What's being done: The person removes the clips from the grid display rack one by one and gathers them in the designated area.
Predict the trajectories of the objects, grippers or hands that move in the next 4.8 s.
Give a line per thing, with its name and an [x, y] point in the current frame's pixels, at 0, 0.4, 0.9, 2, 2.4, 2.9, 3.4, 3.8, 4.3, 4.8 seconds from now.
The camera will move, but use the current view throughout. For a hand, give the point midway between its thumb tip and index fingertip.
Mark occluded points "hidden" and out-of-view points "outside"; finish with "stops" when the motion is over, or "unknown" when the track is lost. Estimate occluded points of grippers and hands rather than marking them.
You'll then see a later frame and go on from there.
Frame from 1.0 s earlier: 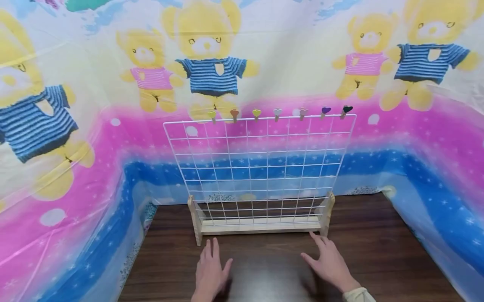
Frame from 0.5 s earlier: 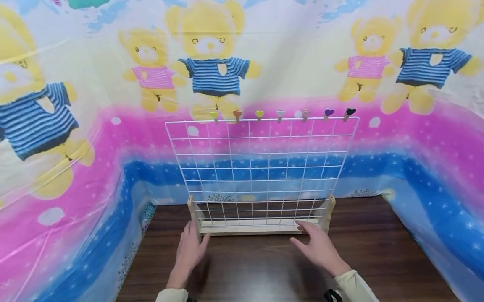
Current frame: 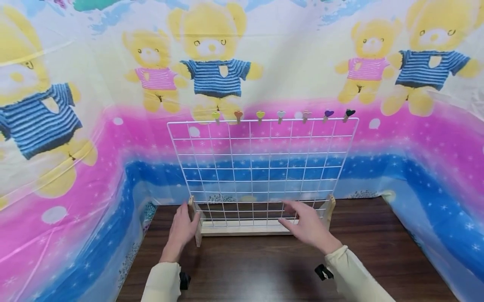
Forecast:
yellow heart clip: [216, 117] [216, 117] [216, 117] [216, 117] [216, 117] [218, 115] [218, 116] [218, 115] [214, 111] [244, 153]
left hand: [190, 203] [190, 193] [193, 195] stops
right hand: [273, 207] [262, 189] [246, 169] [213, 118] [211, 122] [212, 121] [211, 120] [210, 117] [210, 115] [236, 152]

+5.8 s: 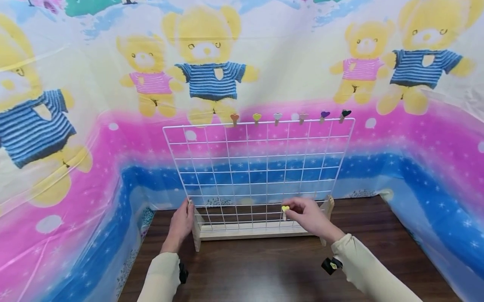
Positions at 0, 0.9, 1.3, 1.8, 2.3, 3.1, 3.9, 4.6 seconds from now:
yellow heart clip: [285, 211] [293, 245] [284, 255] [281, 259] stops
right hand: [276, 206] [285, 239] [277, 250] [274, 253] [274, 252] [276, 243] [265, 218] [246, 170]

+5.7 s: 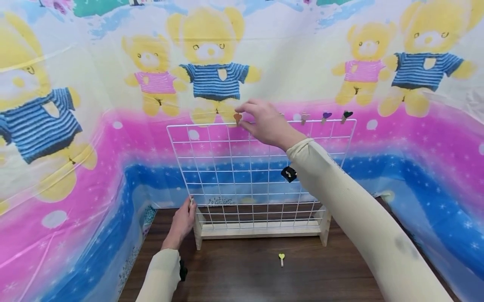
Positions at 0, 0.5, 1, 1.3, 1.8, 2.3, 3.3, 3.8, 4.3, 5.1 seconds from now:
orange heart clip: [237, 118] [238, 118] [237, 119] [237, 119] [235, 116] [247, 120] [277, 190] [287, 223] [296, 243] [293, 254]
right hand: [232, 122] [230, 122] [230, 122] [230, 122] [230, 116] [240, 121] [268, 187] [276, 218] [285, 236] [284, 248]

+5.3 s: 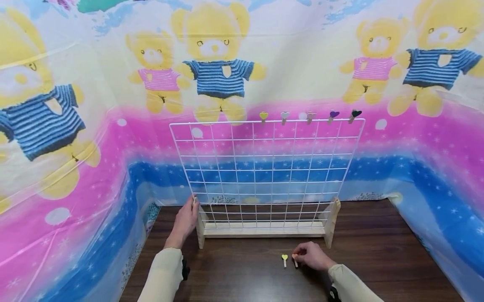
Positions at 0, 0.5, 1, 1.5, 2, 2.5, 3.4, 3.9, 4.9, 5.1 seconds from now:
right hand: [286, 252] [285, 250] [285, 250] [287, 246] [282, 229] [276, 201] [266, 128] [258, 121] stops

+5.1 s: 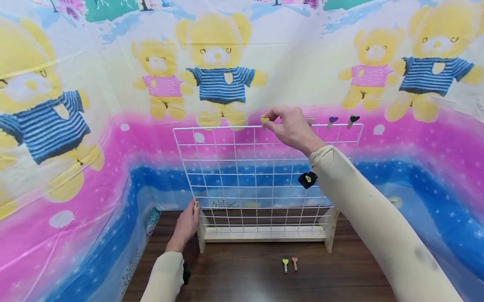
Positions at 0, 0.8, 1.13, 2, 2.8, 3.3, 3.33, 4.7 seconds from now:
yellow heart clip: [265, 122] [270, 124] [276, 147] [291, 210] [300, 243] [303, 250] [303, 250] [304, 260]
right hand: [257, 126] [260, 126] [266, 149] [280, 206] [290, 238] [292, 244] [292, 244] [295, 253]

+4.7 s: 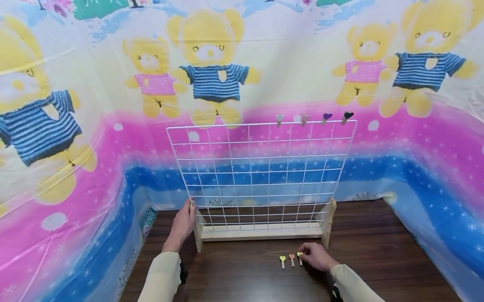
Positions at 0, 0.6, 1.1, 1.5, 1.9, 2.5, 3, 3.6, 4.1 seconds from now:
right hand: [292, 250] [292, 250] [293, 237] [288, 223] [287, 199] [283, 164] [278, 133] [274, 120] [271, 122]

